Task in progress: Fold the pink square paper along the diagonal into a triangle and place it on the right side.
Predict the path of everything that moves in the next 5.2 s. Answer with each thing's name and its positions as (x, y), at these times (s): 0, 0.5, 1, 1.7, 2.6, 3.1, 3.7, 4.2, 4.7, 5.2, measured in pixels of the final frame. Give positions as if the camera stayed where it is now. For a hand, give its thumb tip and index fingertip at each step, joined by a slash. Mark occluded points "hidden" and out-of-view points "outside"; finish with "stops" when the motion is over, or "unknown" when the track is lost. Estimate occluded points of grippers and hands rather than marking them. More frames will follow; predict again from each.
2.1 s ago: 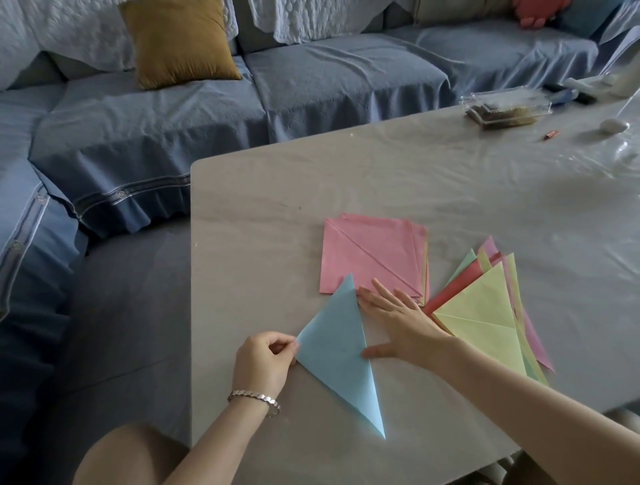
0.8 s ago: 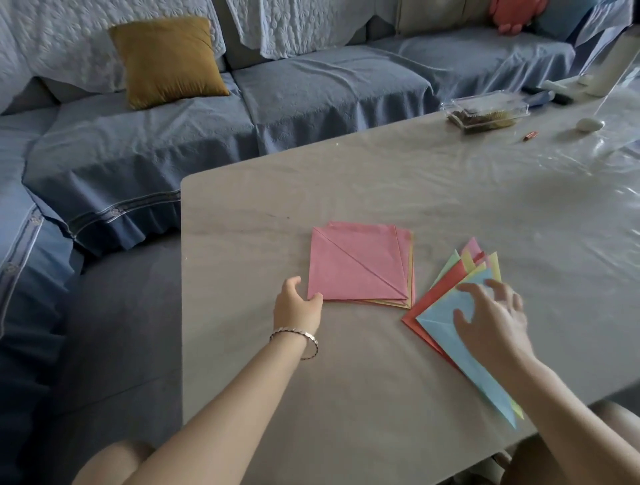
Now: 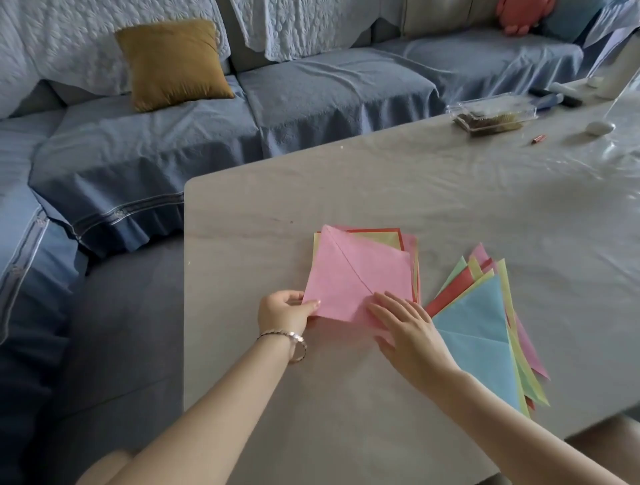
pink paper: (358, 278) (327, 341) (317, 324) (324, 328) (354, 345) (352, 346) (346, 377) (354, 377) (327, 366) (332, 366)
left hand: (318, 306)/(312, 299) (295, 341)/(288, 334) (286, 318)/(285, 306) (291, 317)/(303, 315) (334, 317)/(341, 296) (331, 316)/(340, 298) (345, 325)/(349, 310) (342, 337)/(343, 343) (292, 363)/(295, 366) (296, 361)/(295, 368)
right hand: (378, 348)/(368, 308) (363, 389)/(357, 385) (354, 339)/(350, 335) (357, 313)/(347, 313) (370, 307)/(372, 293) (367, 303)/(365, 296) (349, 327)/(346, 325) (343, 335)/(339, 326) (349, 396)/(340, 389) (351, 312)/(340, 287)

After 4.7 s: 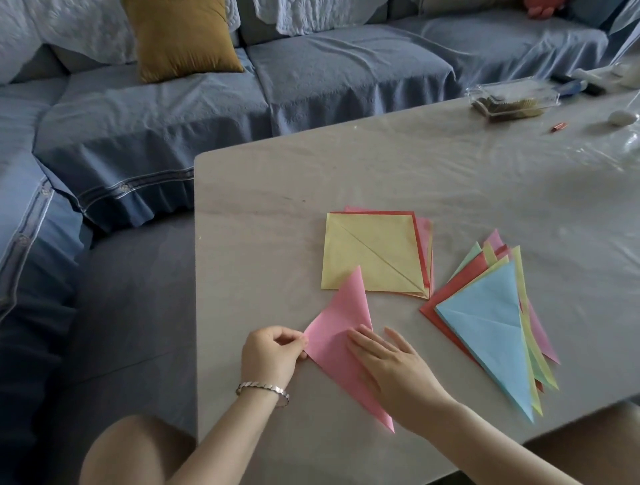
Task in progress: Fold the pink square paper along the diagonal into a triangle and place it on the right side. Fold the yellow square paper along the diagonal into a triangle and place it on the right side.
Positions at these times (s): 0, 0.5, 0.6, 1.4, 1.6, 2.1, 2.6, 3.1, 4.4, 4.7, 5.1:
pink paper: (343, 342) (345, 340) (346, 342) (351, 342) (352, 343) (407, 322) (520, 313) (506, 314) stops
yellow paper: (373, 252) (373, 252) (373, 252) (373, 252) (373, 252) (373, 252) (373, 252) (379, 255) (362, 305) (370, 319) (393, 328)
left hand: (305, 339)/(309, 341) (309, 337)/(309, 343) (308, 338)/(307, 345) (304, 339)/(306, 342) (303, 339)/(307, 342) (339, 315)/(342, 318) (333, 282)/(316, 263) (338, 273)/(316, 263) (318, 292)/(321, 292) (328, 289)/(333, 294) (355, 291)/(358, 272)
right hand: (361, 373)/(350, 366) (364, 292)/(353, 267) (360, 280)/(351, 259) (376, 399)/(365, 306) (385, 425)/(366, 320) (404, 319)/(397, 295) (438, 307)/(435, 278) (385, 308)/(371, 282) (374, 292)/(373, 293) (375, 291)/(380, 289) (374, 289)/(381, 288)

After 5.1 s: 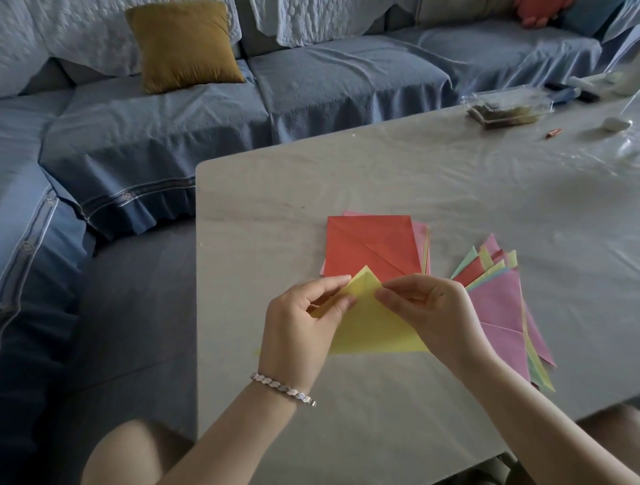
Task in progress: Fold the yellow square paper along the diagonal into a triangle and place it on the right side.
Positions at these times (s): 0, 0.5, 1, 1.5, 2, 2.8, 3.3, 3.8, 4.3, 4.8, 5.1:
yellow paper: (368, 320) (381, 329) hidden (372, 320) (367, 348) (345, 334) (340, 334) (342, 334) (347, 340) (454, 316) (458, 319)
left hand: (351, 295)/(354, 276) (356, 291)/(358, 272) (355, 293)/(364, 290) (355, 299)/(364, 298) (345, 318)/(355, 323) (304, 333)/(310, 328) (302, 332)/(307, 327) (301, 333)/(307, 330) (302, 333)/(309, 329) (337, 301)/(341, 290) (332, 285)/(317, 267)
right hand: (370, 293)/(376, 291) (378, 286)/(382, 281) (375, 287)/(378, 295) (374, 292)/(375, 303) (352, 313)/(351, 312) (371, 339)/(370, 317) (352, 276)/(347, 255) (369, 363)/(357, 296) (383, 423)/(366, 328) (464, 311)/(456, 294) (438, 315)/(438, 288)

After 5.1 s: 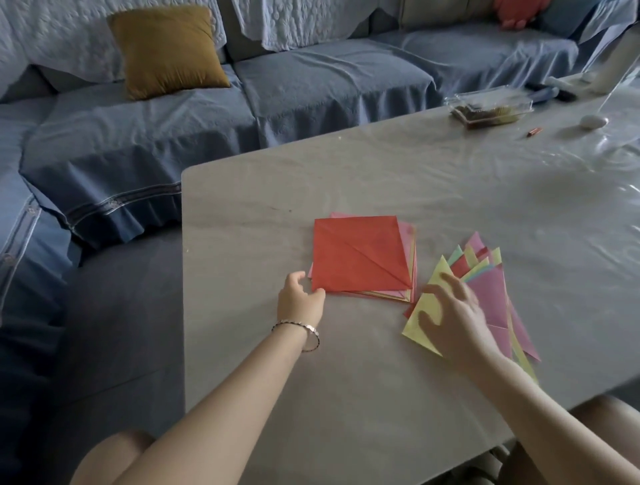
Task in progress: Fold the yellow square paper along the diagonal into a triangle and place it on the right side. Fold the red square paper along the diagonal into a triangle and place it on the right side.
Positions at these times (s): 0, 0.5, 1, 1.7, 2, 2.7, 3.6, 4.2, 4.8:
yellow paper: (436, 318) (449, 314) stops
red paper: (360, 254) (362, 251) (327, 298) (325, 297) (335, 315) (351, 324) (349, 341) (331, 336) (328, 336)
left hand: (320, 288)/(304, 270) (327, 273)/(320, 270) (274, 331)/(274, 324) (292, 288)/(300, 288) (299, 308)/(309, 309) (336, 295)/(337, 274) (337, 298)/(339, 284) (302, 326)/(304, 336) (296, 336)/(297, 342)
right hand: (425, 314)/(425, 287) (358, 310)/(349, 277) (362, 334)/(354, 326) (352, 310)/(346, 305) (351, 295)/(353, 294) (361, 286)/(364, 275) (360, 299)/(358, 294) (328, 318)/(318, 312) (357, 335)/(352, 317)

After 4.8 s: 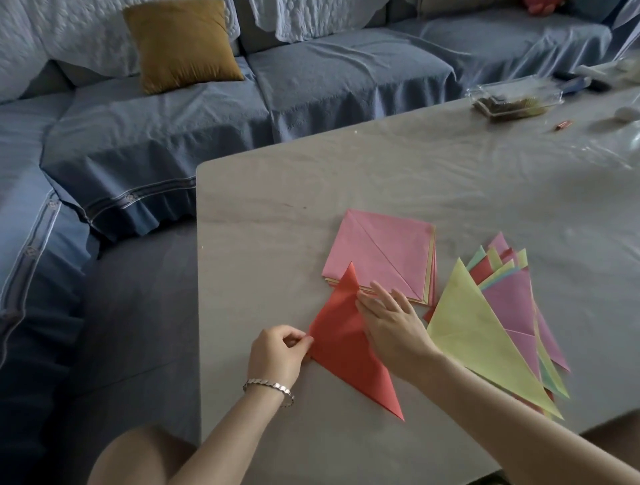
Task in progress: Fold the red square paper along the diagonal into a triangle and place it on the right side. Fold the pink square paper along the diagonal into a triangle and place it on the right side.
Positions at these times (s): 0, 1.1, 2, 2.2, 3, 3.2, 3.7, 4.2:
red paper: (346, 340) (348, 341) (507, 352) (506, 342) stops
pink paper: (381, 253) (381, 253) (381, 253) (385, 249) (351, 281) (339, 304) (344, 341) (360, 327)
left hand: (312, 337)/(313, 344) (309, 336)/(311, 341) (332, 290)/(332, 277) (331, 276)/(319, 259) (299, 294)/(298, 294) (279, 306)/(282, 308) (289, 337)/(290, 332) (319, 308)/(327, 309)
right hand: (373, 337)/(368, 318) (388, 411)/(370, 319) (450, 307)/(450, 279) (388, 298)/(391, 262) (383, 332)/(375, 310) (370, 368)/(358, 316) (375, 378)/(372, 370) (388, 322)/(379, 330)

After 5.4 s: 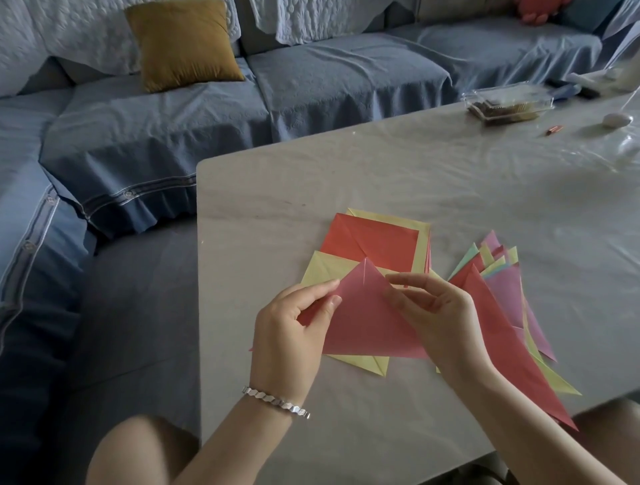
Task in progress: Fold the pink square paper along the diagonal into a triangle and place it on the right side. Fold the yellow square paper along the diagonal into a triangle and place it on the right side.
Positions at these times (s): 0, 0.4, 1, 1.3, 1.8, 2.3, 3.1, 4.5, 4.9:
pink paper: (366, 318) (364, 321) (361, 375) (374, 381) (336, 337) (339, 343) (338, 340) (481, 324) (481, 324)
yellow paper: (330, 272) (330, 272) (330, 272) (330, 272) (330, 272) (330, 272) (330, 272) (351, 306) (332, 306)
left hand: (337, 292)/(340, 276) (335, 293)/(337, 277) (343, 319)/(354, 299) (341, 333)/(348, 333) (303, 335)/(308, 326) (299, 335)/(304, 325) (303, 336)/(306, 328) (305, 301)/(294, 310) (286, 301)/(289, 302)
right hand: (380, 287)/(383, 279) (380, 290)/(379, 282) (364, 332)/(352, 334) (347, 324)/(342, 319) (361, 368)/(361, 367) (346, 282)/(335, 260) (380, 434)/(357, 330) (365, 395)/(366, 353) (378, 358)/(369, 337)

